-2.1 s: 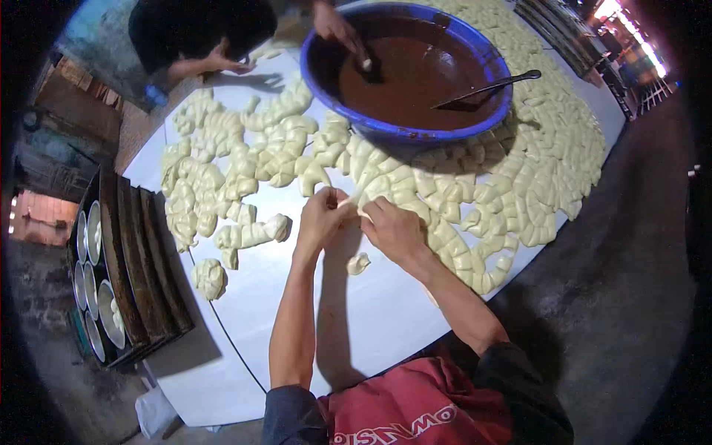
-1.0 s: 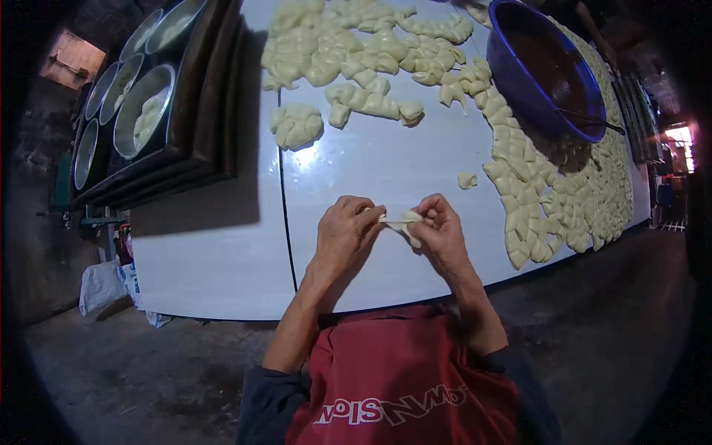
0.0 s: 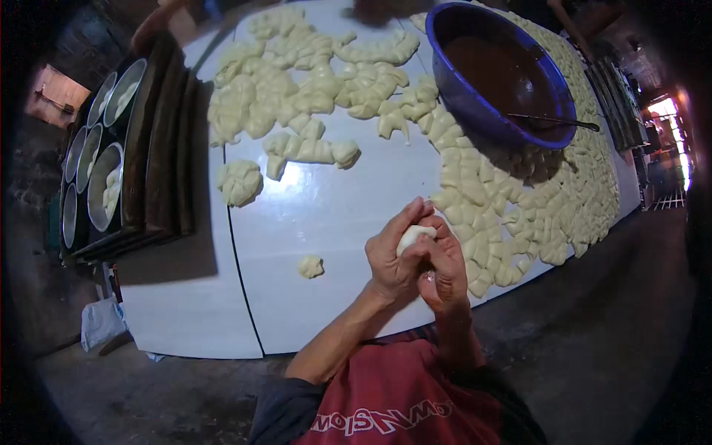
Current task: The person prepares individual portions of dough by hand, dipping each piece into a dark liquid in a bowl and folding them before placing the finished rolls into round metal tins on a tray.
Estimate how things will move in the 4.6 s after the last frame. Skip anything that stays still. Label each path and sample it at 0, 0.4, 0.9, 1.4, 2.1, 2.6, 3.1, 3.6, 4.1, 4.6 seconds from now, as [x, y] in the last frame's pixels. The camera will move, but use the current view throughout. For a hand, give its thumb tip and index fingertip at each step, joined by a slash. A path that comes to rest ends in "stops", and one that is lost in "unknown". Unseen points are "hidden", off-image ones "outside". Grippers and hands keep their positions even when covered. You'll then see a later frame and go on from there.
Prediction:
pale dough piece: [415, 237] [485, 171] [466, 169] [479, 178] [479, 110] [498, 94] [440, 184] [386, 204] [360, 223] [361, 238]
left hand: [433, 244]/[411, 194] [466, 223]/[426, 172] [445, 164]/[449, 171] [497, 192]/[476, 149] [443, 190]/[442, 181] [452, 190]/[451, 186] [420, 184]/[433, 181] [339, 201]/[346, 195] [347, 225]/[358, 211] [357, 231]/[358, 218]
right hand: [412, 240]/[415, 222] [501, 156]/[496, 148] [474, 166]/[473, 152] [484, 166]/[476, 154] [479, 113]/[472, 107] [496, 94]/[498, 95] [450, 160]/[442, 159] [387, 209]/[391, 181] [359, 242]/[362, 200] [366, 223]/[361, 227]

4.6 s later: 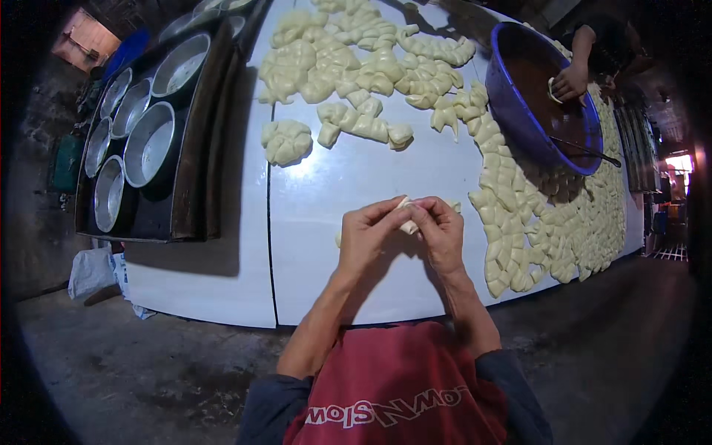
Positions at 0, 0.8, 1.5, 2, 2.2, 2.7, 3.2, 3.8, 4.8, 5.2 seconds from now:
pale dough piece: [408, 218] [414, 225] [411, 238] stops
pale dough piece: [445, 117] [445, 117] [445, 117] [441, 115] [446, 147] [401, 212] [402, 206] [434, 204] [542, 124] [539, 127]
small pale dough piece: hidden hidden hidden hidden hidden [388, 231] [368, 221] [343, 189] stops
left hand: [404, 211]/[404, 199] [408, 218]/[417, 211] [407, 237]/[406, 223] [412, 243]/[404, 215] [401, 214]/[393, 198] [399, 207]/[383, 169] [380, 223]/[369, 178] [428, 204]/[421, 187] [483, 189]/[478, 176] [470, 187]/[465, 178]
right hand: [414, 205]/[407, 208] [418, 219]/[431, 208] [417, 234]/[415, 231] [435, 118]/[445, 108] [445, 159]/[452, 153] [410, 213]/[436, 173] [408, 198]/[402, 183] [436, 200]/[429, 184] [543, 114]/[539, 115] [537, 122]/[535, 123]

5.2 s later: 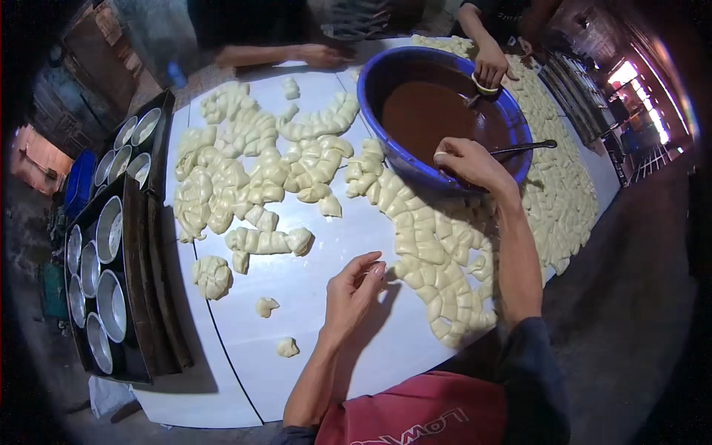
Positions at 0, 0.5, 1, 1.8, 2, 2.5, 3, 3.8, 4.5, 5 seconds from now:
pale dough piece: [444, 160] [412, 245] [370, 257] [374, 273] [367, 287] [364, 294] [349, 306] [341, 315] [337, 320] [337, 320]
small pale dough piece: [287, 347] [287, 347] [287, 347] [287, 347] [287, 347] [287, 347] [287, 347] [288, 345] [289, 343] [313, 334]
left hand: [379, 267]/[378, 255] [396, 240]/[413, 231] [373, 256]/[368, 243] [358, 268]/[363, 258] [357, 272]/[364, 265] [357, 277]/[358, 267] [343, 290]/[350, 282] [318, 315]/[311, 300] [290, 344]/[282, 332] [309, 343]/[307, 326]
right hand: [441, 155]/[442, 155] [427, 215]/[421, 214] [384, 262]/[381, 248] [366, 271]/[373, 252] [362, 268]/[369, 260] [364, 275]/[368, 274] [354, 290]/[359, 286] [354, 317]/[353, 305] [347, 318]/[344, 305] [322, 329]/[318, 317]

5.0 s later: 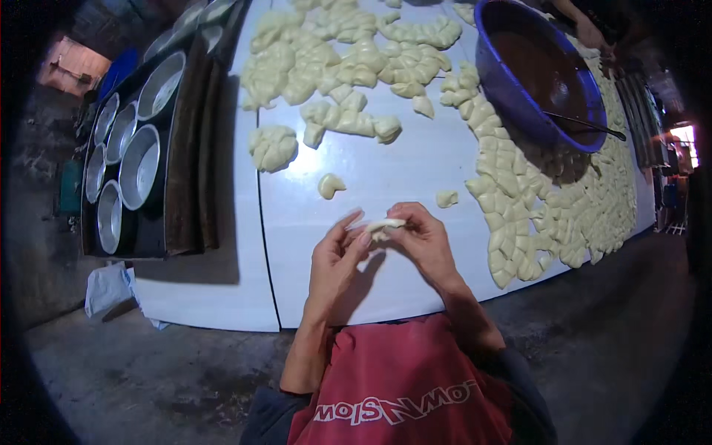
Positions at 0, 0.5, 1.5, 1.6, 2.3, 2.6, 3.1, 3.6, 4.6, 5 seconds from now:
small pale dough piece: [384, 227] [482, 185] [535, 142] [511, 146] [420, 178] [418, 184] [415, 207] [393, 214] hidden hidden
small pale dough piece: [330, 186] [330, 186] [330, 186] [330, 186] [330, 186] [330, 186] [330, 186] [330, 186] [400, 208] [479, 206]
left hand: [371, 239]/[369, 222] [497, 217]/[463, 155] [487, 167]/[492, 165] [487, 163]/[496, 163] [418, 175]/[415, 168] [416, 183]/[415, 178] [419, 206]/[419, 198] [375, 202]/[372, 193] [391, 208]/[381, 179] [437, 205]/[436, 172]
right hand: [392, 225]/[390, 212] [500, 161]/[494, 155] [540, 112]/[535, 114] [533, 122]/[527, 122] [423, 190]/[424, 182] [423, 208]/[420, 187] [418, 184]/[421, 186] [408, 203]/[401, 194] [401, 214]/[399, 191] [479, 201]/[474, 191]

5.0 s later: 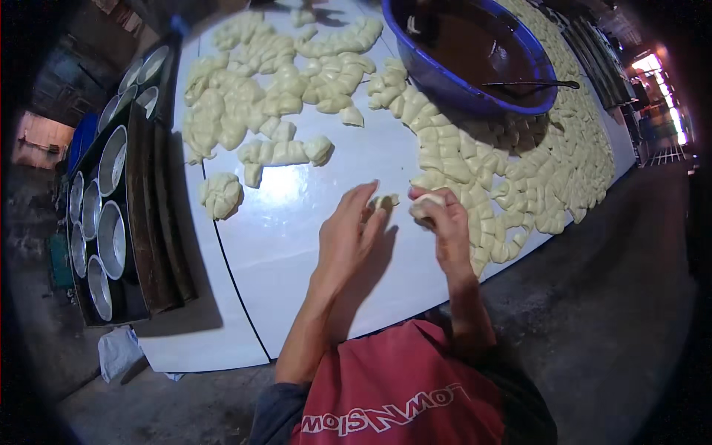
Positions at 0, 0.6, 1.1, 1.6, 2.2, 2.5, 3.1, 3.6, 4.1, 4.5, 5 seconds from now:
small pale dough piece: [427, 205] [438, 215] [497, 233] [462, 226] [483, 189] [481, 81] [466, 131] [398, 187] [389, 210] [370, 219] [361, 222]
small dough scrap: [385, 201] [425, 215] hidden hidden [429, 230] stops
left hand: [383, 214]/[375, 182] [416, 220]/[419, 185] [443, 250]/[440, 209] [449, 223]/[453, 222] [486, 207]/[477, 179] [459, 201]/[454, 182] [445, 148]/[455, 145] [398, 192]/[392, 177] [387, 209]/[387, 197] [373, 210]/[377, 203] [330, 224]/[328, 216]
right hand: [427, 199]/[421, 189] [421, 214]/[419, 207] [499, 229]/[488, 220] [460, 225]/[458, 211] [497, 161]/[490, 156] [479, 69]/[475, 69] [472, 99]/[467, 101] [408, 201]/[406, 189] [396, 223]/[397, 203] [379, 206]/[388, 198] [374, 219]/[367, 210]

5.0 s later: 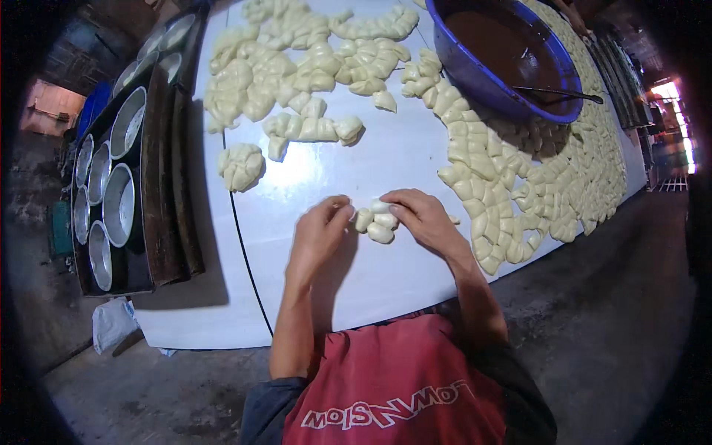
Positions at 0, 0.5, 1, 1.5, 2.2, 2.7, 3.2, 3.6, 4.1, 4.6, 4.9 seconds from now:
rounded pale dough piece: [349, 130] [343, 130] [417, 150] [423, 167] [518, 77] [495, 68] [452, 155] [424, 166] [422, 191] [425, 185] [425, 201]
left hand: [350, 206]/[346, 199] [336, 167]/[323, 150] [373, 144]/[359, 132] [412, 149]/[397, 129] [448, 170]/[435, 143] [437, 163]/[435, 154] [429, 154]/[437, 149] [420, 168]/[416, 155] [415, 166]/[417, 172] [417, 183]/[421, 171] [417, 195]/[426, 184]
right hand: [394, 205]/[387, 196] [351, 141]/[344, 118] [429, 132]/[407, 131] [414, 171]/[419, 156] [519, 64]/[515, 65] [496, 50]/[493, 56] [464, 149]/[462, 133] [421, 181]/[426, 167] [422, 193]/[418, 181] [420, 195]/[429, 178] [417, 191]/[431, 187]

